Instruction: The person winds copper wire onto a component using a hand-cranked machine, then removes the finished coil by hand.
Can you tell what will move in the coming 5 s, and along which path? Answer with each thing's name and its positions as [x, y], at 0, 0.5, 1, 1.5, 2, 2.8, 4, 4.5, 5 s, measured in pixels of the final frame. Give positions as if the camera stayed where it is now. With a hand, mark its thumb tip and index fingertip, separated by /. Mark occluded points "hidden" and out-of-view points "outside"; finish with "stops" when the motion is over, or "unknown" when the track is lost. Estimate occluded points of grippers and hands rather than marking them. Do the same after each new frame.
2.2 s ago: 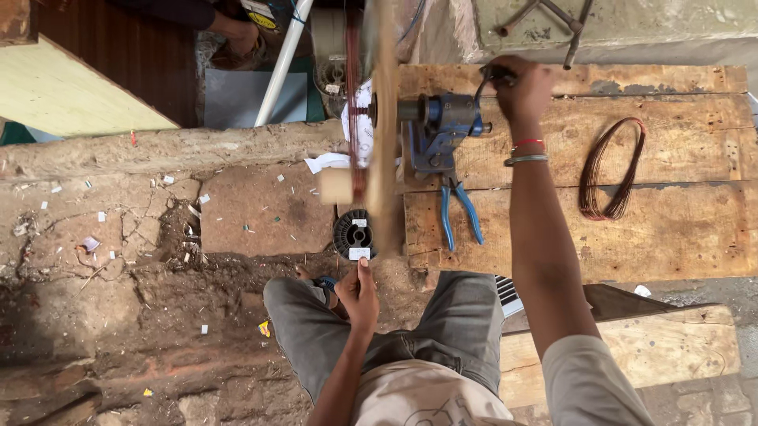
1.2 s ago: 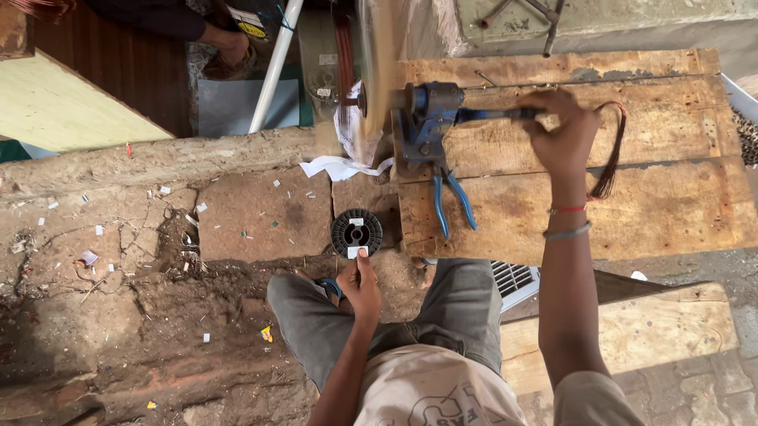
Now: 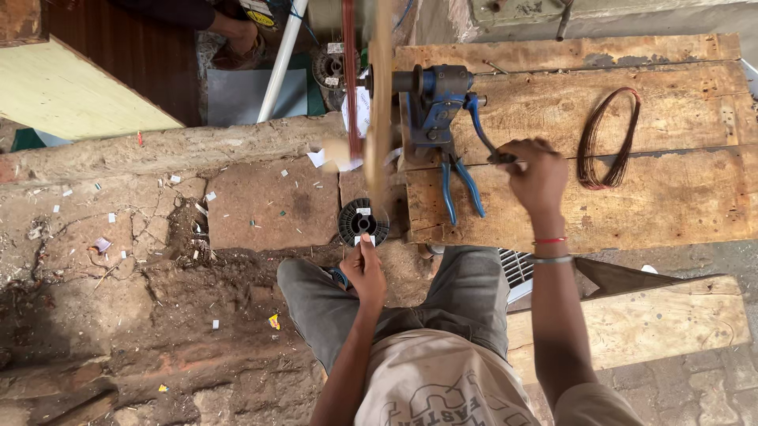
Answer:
blue crank with black handle: [491, 151] [513, 46] [482, 103] [497, 148] [505, 42] [482, 155] [475, 130] [517, 111] [486, 48]
wooden coil winding frame: [377, 92] [374, 81] [372, 92] [373, 63] [387, 97] [371, 70] [386, 78] [377, 73] [385, 80]
copper wire coil: [351, 77] [359, 67] [358, 80] [351, 49] [353, 68] [346, 58] [355, 63] stops
right hand: [502, 153]/[501, 151] [528, 45]/[524, 30] [485, 106]/[484, 94] [514, 154]/[509, 145] [522, 44]/[518, 26] [492, 163]/[491, 155] [476, 132]/[480, 126] [529, 111]/[531, 101] [498, 47]/[493, 35]

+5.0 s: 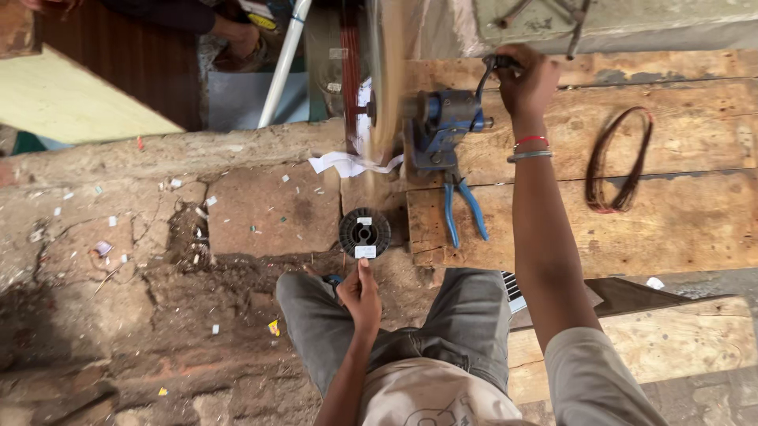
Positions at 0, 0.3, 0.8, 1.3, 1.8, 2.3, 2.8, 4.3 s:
blue crank with black handle: [491, 65] [484, 126] [513, 173] [506, 56] [480, 146] [520, 149] [489, 63] [484, 92]
wooden coil winding frame: [386, 95] [375, 121] [380, 99] [383, 122] [383, 90] [375, 87] [389, 97] [385, 116]
copper wire coil: [352, 80] [349, 101] [349, 78] [353, 96] [351, 70] [351, 77] [356, 81] [354, 96]
right hand: [504, 64]/[500, 52] [483, 125]/[479, 116] [530, 176]/[527, 160] [520, 55]/[519, 37] [492, 154]/[483, 143] [543, 139]/[540, 130] [504, 59]/[500, 51] [490, 74]/[485, 76]

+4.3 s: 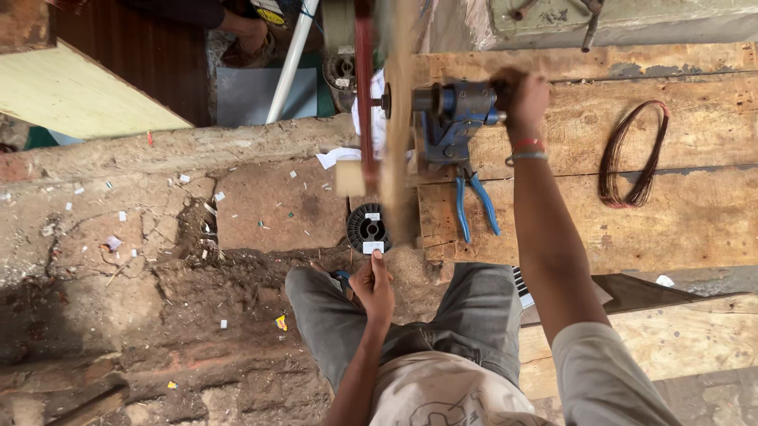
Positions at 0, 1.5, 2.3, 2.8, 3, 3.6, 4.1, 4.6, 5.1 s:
blue crank with black handle: [499, 90] [499, 124] [510, 172] stops
wooden coil winding frame: [396, 112] [389, 89] [407, 90] [392, 94] hidden hidden hidden [400, 88] [373, 172]
copper wire coil: [365, 92] [375, 69] [372, 71] hidden hidden hidden hidden hidden hidden
left hand: [375, 254]/[381, 282] [366, 221]/[371, 253] [372, 79]/[375, 20] [371, 89]/[372, 76] [365, 96]/[366, 77] [342, 97]/[338, 97] [339, 102]/[345, 76] [341, 96]/[338, 84] [314, 119]/[352, 148]
right hand: [504, 71]/[499, 72] [497, 131]/[494, 121] [441, 56]/[434, 43] [390, 94]/[405, 45] [375, 94]/[363, 71] [374, 95]/[382, 95] [370, 90]/[378, 90] [356, 180]/[375, 155] [452, 262]/[441, 267]

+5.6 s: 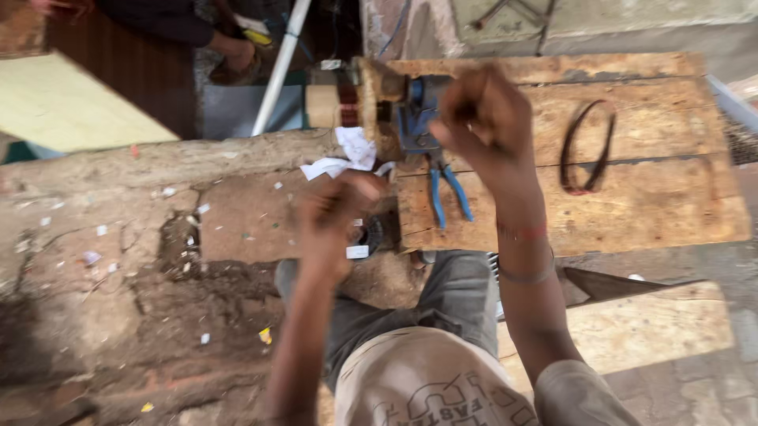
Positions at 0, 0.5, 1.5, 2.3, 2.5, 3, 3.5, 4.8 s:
wooden coil winding frame: [365, 104] [365, 104] [379, 70] [371, 79] stops
copper wire coil: [348, 104] [348, 104] [345, 83] [321, 91] [294, 123] [380, 224] [379, 211] [399, 222]
left hand: [367, 194]/[372, 192] [331, 124]/[340, 134] outside/[349, 27] outside/[302, 23] [233, 19]/[244, 42] [359, 193]/[362, 221] [378, 208]/[378, 200] [367, 196]/[399, 178]
right hand: [435, 129]/[449, 114] [405, 95]/[412, 82] [350, 150]/[334, 151] [330, 161]/[326, 159] [332, 164]/[325, 162] [382, 228]/[376, 227] [393, 216]/[391, 199] [417, 174]/[409, 172]

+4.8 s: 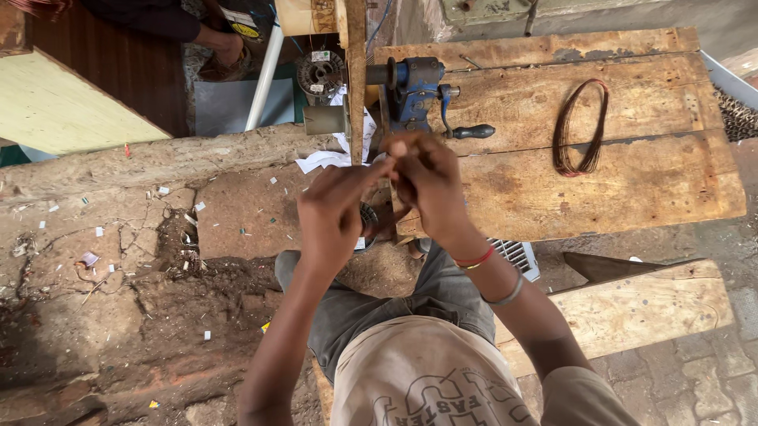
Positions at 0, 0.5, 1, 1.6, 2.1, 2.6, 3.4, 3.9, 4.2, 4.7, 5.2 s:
blue crank with black handle: [462, 131] [462, 131] [462, 131] [462, 131] [462, 131] [462, 131] [459, 123] [476, 59] [450, 50] [446, 121] [478, 108]
wooden coil winding frame: [354, 65] [354, 65] [354, 65] [354, 65] [354, 65] [354, 65] [360, 75] [354, 82] [358, 82] [359, 96] [357, 84]
copper wire coil: [386, 207] [388, 214] [388, 216] [388, 232] [421, 188] [574, 124] stops
left hand: [351, 181]/[381, 162] [372, 174]/[374, 163] [375, 187]/[379, 165] [375, 186]/[372, 187] [317, 151]/[329, 140] [332, 60]/[293, 27] [347, 228]/[362, 248] [349, 234]/[364, 257] [348, 232]/[359, 256] [345, 231]/[358, 256] [348, 236]/[362, 262]
right hand: [401, 157]/[393, 155] [394, 167]/[397, 168] [390, 175]/[392, 171] [383, 186]/[396, 195] [526, 206]/[501, 207] [485, 145]/[501, 124] [452, 105]/[457, 138] outside [459, 28]/[463, 23] [446, 132]/[453, 128] [495, 112]/[495, 111]

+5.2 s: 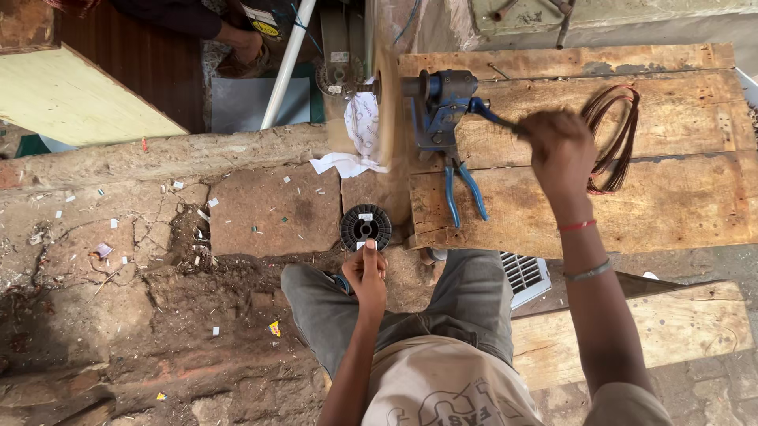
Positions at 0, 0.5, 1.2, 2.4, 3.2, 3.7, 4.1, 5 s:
blue crank with black handle: [509, 124] [485, 42] [496, 153] [487, 158] [477, 52] [485, 158] [514, 64] [486, 154]
right hand: [523, 127]/[523, 126] [506, 49]/[498, 42] [504, 161]/[502, 158] [487, 166]/[492, 164] [484, 64]/[487, 59] [492, 168]/[492, 158] [534, 68]/[530, 63] [493, 161]/[493, 160]

